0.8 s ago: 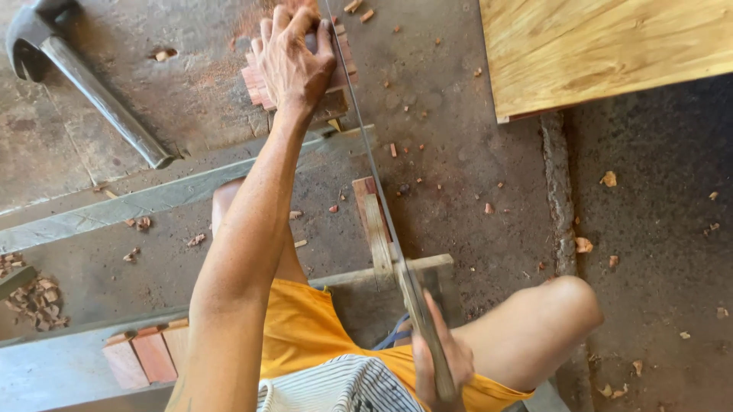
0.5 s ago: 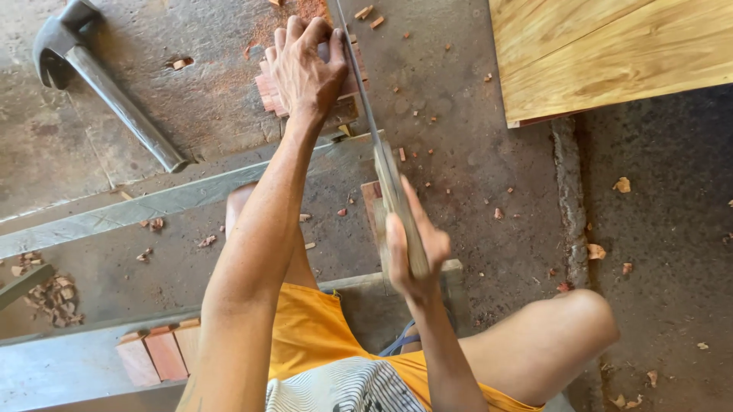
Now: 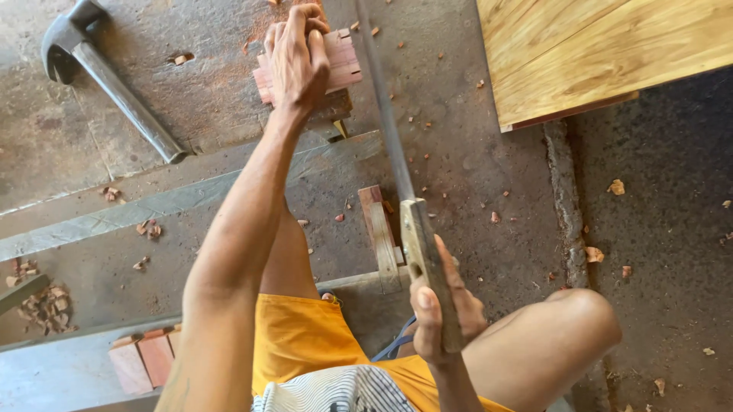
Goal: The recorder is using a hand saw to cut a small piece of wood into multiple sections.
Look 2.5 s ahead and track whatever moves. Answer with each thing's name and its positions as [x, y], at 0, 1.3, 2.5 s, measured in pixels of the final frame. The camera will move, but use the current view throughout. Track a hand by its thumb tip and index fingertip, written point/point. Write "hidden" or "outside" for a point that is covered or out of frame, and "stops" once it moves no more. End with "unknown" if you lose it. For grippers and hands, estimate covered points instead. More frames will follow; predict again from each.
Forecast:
hand saw with wooden handle: [402, 177] [365, 153] [359, 109]
left hand: [314, 33]/[316, 19] [305, 45]/[299, 46] [308, 50]/[301, 50]
right hand: [429, 290]/[444, 244] [387, 242]/[399, 205] [379, 206]/[392, 170]

